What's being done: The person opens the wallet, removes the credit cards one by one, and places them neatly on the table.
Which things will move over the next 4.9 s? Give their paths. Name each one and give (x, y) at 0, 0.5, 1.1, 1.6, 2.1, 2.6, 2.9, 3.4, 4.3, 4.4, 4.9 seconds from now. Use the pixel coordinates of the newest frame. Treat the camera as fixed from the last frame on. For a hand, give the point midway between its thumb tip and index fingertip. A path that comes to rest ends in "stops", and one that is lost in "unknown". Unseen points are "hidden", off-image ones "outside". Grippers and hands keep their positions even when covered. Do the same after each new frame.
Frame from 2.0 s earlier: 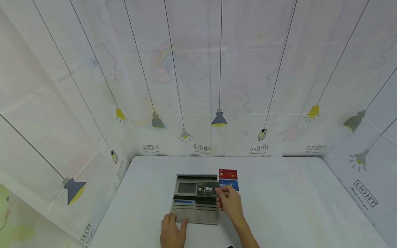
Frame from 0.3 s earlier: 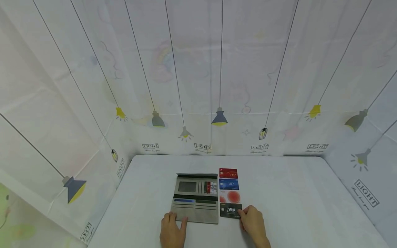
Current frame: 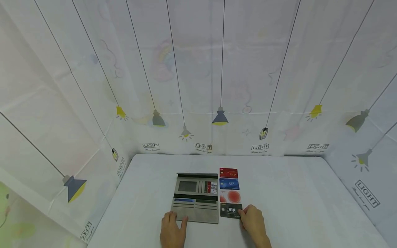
right hand: (245, 212) (245, 213) (246, 212) (235, 201) (211, 195) (200, 193) (195, 195) (195, 198) stops

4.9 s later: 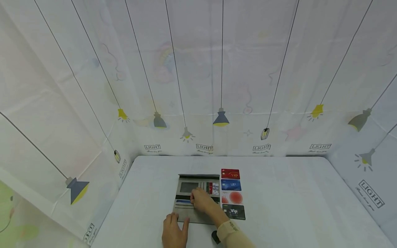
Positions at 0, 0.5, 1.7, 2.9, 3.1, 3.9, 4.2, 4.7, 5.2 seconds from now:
right hand: (197, 199) (197, 200) (198, 200) (197, 197) (197, 196) (196, 195) (197, 195) (198, 192) (197, 191)

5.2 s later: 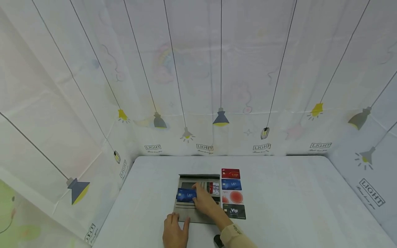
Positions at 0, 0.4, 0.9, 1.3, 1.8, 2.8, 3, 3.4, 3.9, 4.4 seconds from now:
blue VIP card: (187, 195) (187, 196) (192, 193) (200, 189) (209, 191) (229, 199) (230, 206) (234, 219) (235, 227) (234, 228)
right hand: (198, 191) (199, 191) (203, 189) (210, 185) (220, 187) (240, 196) (243, 203) (247, 216) (248, 225) (249, 227)

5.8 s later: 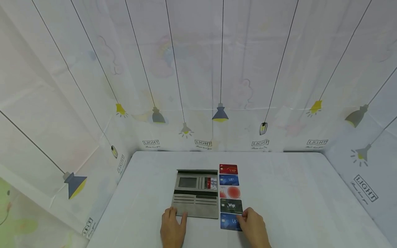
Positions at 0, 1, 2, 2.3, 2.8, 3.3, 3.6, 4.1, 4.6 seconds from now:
right hand: (244, 215) (221, 193) (213, 195) stops

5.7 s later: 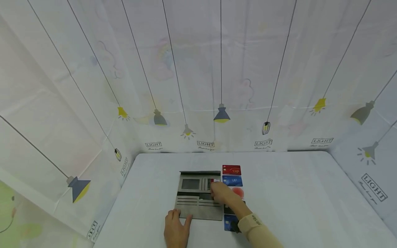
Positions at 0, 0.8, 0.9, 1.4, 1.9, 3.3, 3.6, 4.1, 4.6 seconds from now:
plain black chip card: (207, 197) (208, 196) (208, 196) (208, 196) (208, 195) (209, 194) (209, 194) (210, 192) (210, 188)
right hand: (216, 193) (217, 194) (218, 194) (218, 193) (218, 192) (219, 191) (219, 191) (220, 189) (220, 182)

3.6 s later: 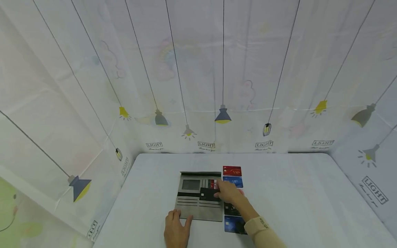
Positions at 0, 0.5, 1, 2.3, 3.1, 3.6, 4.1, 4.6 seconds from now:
plain black chip card: (210, 194) (210, 192) (210, 188) (240, 165) (252, 169) stops
right hand: (220, 192) (220, 190) (221, 183) (253, 165) (265, 169) (265, 170) (265, 173) (265, 174)

